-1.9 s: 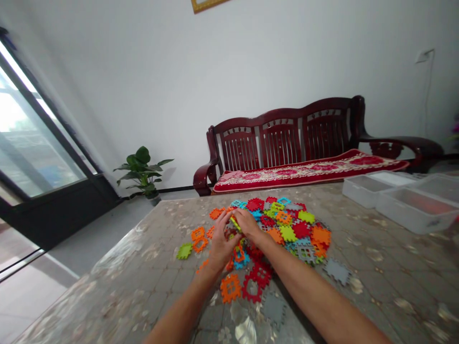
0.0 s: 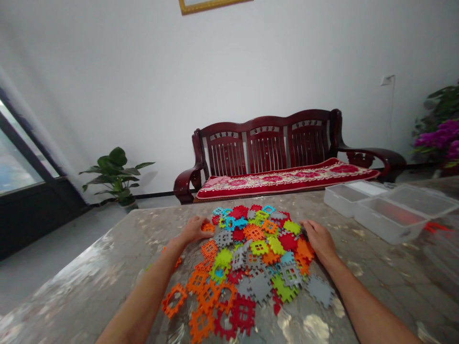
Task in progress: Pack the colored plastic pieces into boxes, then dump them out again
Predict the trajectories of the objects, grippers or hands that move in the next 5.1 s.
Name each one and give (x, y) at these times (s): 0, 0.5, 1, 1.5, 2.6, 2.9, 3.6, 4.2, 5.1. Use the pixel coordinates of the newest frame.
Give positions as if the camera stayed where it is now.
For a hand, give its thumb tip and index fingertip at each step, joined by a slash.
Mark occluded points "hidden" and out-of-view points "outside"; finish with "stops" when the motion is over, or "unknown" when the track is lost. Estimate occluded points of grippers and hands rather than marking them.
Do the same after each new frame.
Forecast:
pile of colored plastic pieces: (247, 260) (247, 260) (247, 260) (247, 260) (254, 258) (252, 260) (260, 253) (263, 252) (263, 252)
lime green plastic tile: (152, 274) (152, 274) (152, 274) (152, 274) (152, 274) (152, 274) (152, 274) (152, 274) (168, 269)
small bunch of orange tiles: (208, 227) (214, 223) (231, 214) (243, 234) hidden hidden hidden hidden hidden
lime green plastic piece: (223, 258) (223, 258) (223, 258) (223, 258) (223, 258) (223, 258) (215, 255) (216, 246) hidden
left hand: (212, 234)/(208, 224) (209, 230)/(208, 231) (230, 222)/(231, 221) (196, 242)/(188, 225) outside/(216, 261) (202, 343)/(197, 279) (208, 302)/(206, 274) (208, 267)/(209, 269) (177, 283)/(177, 255)
right hand: (304, 222)/(298, 224) (303, 222)/(297, 224) (303, 222)/(298, 224) (302, 222)/(297, 224) (305, 221)/(299, 220) (243, 248)/(238, 250) (214, 265)/(212, 252) (218, 247)/(211, 237) (206, 282)/(200, 239)

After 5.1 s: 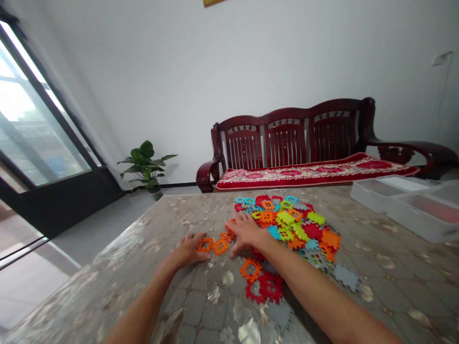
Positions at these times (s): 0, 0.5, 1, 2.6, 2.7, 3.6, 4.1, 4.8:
pile of colored plastic pieces: (287, 237) (287, 237) (287, 237) (281, 244) (283, 243) (283, 245) (284, 244) (285, 241)
lime green plastic tile: (201, 244) (208, 243) (225, 223) hidden hidden hidden hidden hidden
orange plastic frame tile: (205, 245) (216, 239) (234, 221) hidden hidden hidden hidden hidden
left hand: (207, 257)/(205, 234) (216, 245)/(212, 236) (232, 225)/(233, 224) (277, 236)/(264, 214) (277, 232)/(265, 213) (256, 221)/(252, 201) (265, 300)/(252, 250) (295, 285)/(284, 245)
right hand: (233, 258)/(225, 222) (226, 251)/(225, 239) (242, 223)/(237, 224) unknown

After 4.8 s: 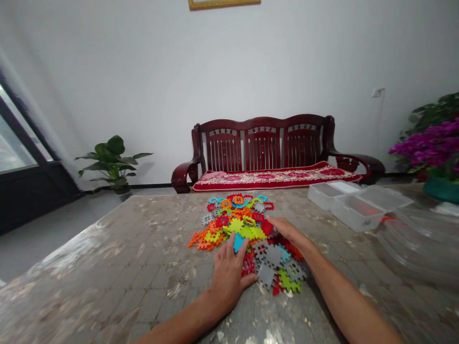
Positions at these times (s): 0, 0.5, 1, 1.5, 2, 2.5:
pile of colored plastic pieces: (247, 237) (247, 235) (241, 233) (247, 239) (243, 236) (238, 233)
left hand: (253, 276)/(247, 241) (255, 261)/(254, 236) (253, 235)/(256, 218) (222, 224)/(224, 209) (290, 310)/(280, 256) (294, 280)/(288, 247)
right hand: (264, 216)/(265, 229) (263, 222)/(263, 216) (258, 221)/(256, 212) (252, 205)/(251, 197) (299, 240)/(296, 232) (288, 240)/(284, 236)

